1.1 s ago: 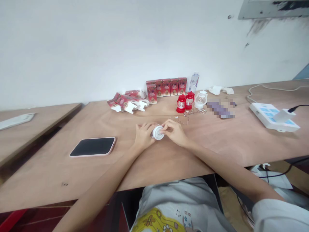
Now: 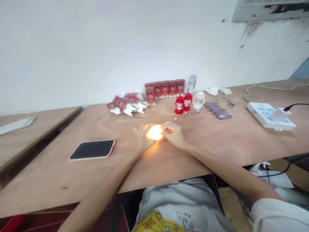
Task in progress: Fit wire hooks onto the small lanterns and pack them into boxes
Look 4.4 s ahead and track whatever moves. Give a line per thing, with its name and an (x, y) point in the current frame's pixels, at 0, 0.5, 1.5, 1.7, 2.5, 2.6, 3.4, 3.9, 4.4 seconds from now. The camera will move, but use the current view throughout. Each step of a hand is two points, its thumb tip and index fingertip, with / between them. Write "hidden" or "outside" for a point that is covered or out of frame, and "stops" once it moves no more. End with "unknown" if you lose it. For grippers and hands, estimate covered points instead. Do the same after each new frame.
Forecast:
white mini lantern: (154, 132) (153, 129) (151, 128) (152, 128) (153, 129) (153, 129) (138, 122) (140, 124) (147, 124)
left hand: (158, 134)/(156, 127) (152, 132)/(151, 125) (149, 131)/(150, 125) (151, 131)/(150, 125) (151, 131)/(151, 125) (151, 132)/(151, 125) (137, 116)/(135, 116) (135, 121)/(136, 120) (143, 123)/(143, 122)
right hand: (160, 131)/(160, 132) (166, 123)/(164, 122) (158, 127)/(158, 126) (157, 130)/(156, 131) (158, 130)/(157, 132) (158, 131)/(156, 132) (166, 126)/(166, 125) (168, 125)/(163, 123) (164, 121)/(163, 122)

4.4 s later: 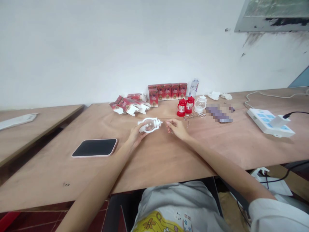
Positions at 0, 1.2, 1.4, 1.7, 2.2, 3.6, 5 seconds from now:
white mini lantern: (150, 125) (154, 125) (156, 125) (157, 126) (157, 126) (155, 124) (175, 115)
red cardboard lantern box: (127, 106) (127, 106) (127, 106) (127, 106) (127, 106) (127, 106) (156, 114)
left hand: (146, 123)/(146, 122) (150, 124)/(152, 122) (151, 124)/(152, 122) (152, 124)/(152, 122) (153, 125)/(152, 123) (155, 125)/(148, 124) (157, 125)/(153, 108)
right hand: (167, 122)/(166, 123) (169, 120)/(169, 122) (168, 123)/(168, 124) (169, 123)/(167, 120) (170, 123)/(166, 120) (163, 128)/(162, 124) (165, 129)/(162, 120)

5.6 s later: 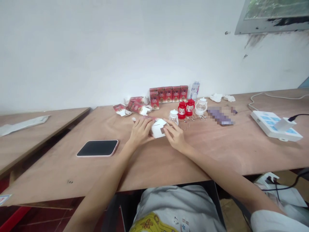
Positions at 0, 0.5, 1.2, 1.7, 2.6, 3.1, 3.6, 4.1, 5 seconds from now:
left hand: (157, 134)/(155, 122) (156, 134)/(160, 129) (159, 138)/(159, 126) (161, 136)/(160, 124) (158, 134)/(159, 128) (159, 134)/(159, 121) (158, 132)/(158, 127) (159, 135)/(157, 127) (161, 137)/(161, 126)
right hand: (166, 130)/(161, 130) (165, 131)/(161, 123) (163, 132)/(160, 125) (164, 126)/(162, 123) (163, 132)/(160, 123) (164, 129)/(160, 124) (165, 128)/(163, 125) stops

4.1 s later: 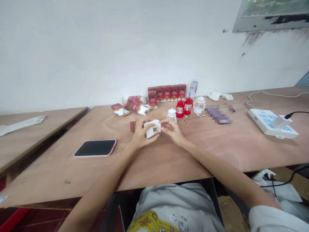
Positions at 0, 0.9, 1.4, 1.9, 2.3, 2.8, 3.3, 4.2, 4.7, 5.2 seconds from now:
white mini lantern: (172, 116) (172, 116) (172, 116) (172, 116) (172, 116) (172, 116) (172, 116) (168, 104) (152, 107) (154, 109)
red cardboard lantern box: (149, 128) (151, 129) (152, 129) (152, 129) (152, 130) (154, 129) (148, 121) (156, 127) (158, 131) (157, 130)
left hand: (157, 134)/(156, 126) (159, 136)/(159, 125) (160, 136)/(159, 126) (155, 132)/(156, 122) (154, 132)/(156, 124) (161, 139)/(158, 124) (154, 125)/(140, 108) (159, 133)/(145, 116) stops
right hand: (161, 129)/(160, 125) (159, 130)/(162, 126) (158, 131)/(162, 127) (159, 130)/(162, 125) (159, 130)/(162, 126) (157, 133)/(158, 121) (156, 140)/(151, 134) (175, 97)/(170, 96) (158, 105)/(164, 93) (157, 111)/(165, 91)

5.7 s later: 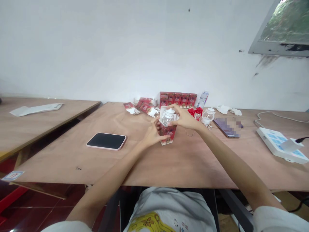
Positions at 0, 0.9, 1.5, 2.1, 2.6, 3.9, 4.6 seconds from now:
red cardboard lantern box: (168, 133) (169, 133) (169, 134) (173, 128) (171, 103) (174, 102) (174, 102)
red mini lantern: (191, 113) (191, 113) (191, 113) (191, 113) (191, 113) (167, 126) (171, 130)
left hand: (169, 137)/(160, 118) (170, 138)/(169, 119) (170, 137)/(169, 123) (171, 144)/(168, 128) (170, 142)/(167, 131) (168, 126)/(167, 123) (173, 134)/(170, 125)
right hand: (169, 124)/(166, 110) (176, 120)/(175, 111) (171, 125)/(162, 120) (172, 128)/(167, 114) (173, 104)/(169, 96) (175, 124)/(174, 125) (191, 126)/(191, 129)

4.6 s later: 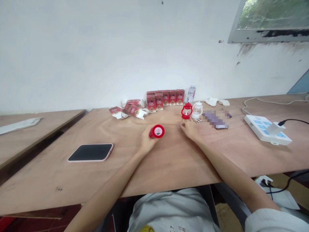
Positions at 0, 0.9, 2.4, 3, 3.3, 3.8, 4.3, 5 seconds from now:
red mini lantern: (157, 132) (159, 133) (158, 133) (163, 136) stops
left hand: (162, 136)/(157, 126) (162, 137)/(158, 129) (160, 138)/(157, 128) (164, 142)/(164, 129) stops
right hand: (181, 124)/(180, 127) (165, 131)/(165, 130) (174, 127)/(169, 123) (180, 122)/(179, 124) (166, 129)/(165, 131) (177, 120)/(175, 120) (178, 125)/(176, 127) (167, 128)/(165, 128)

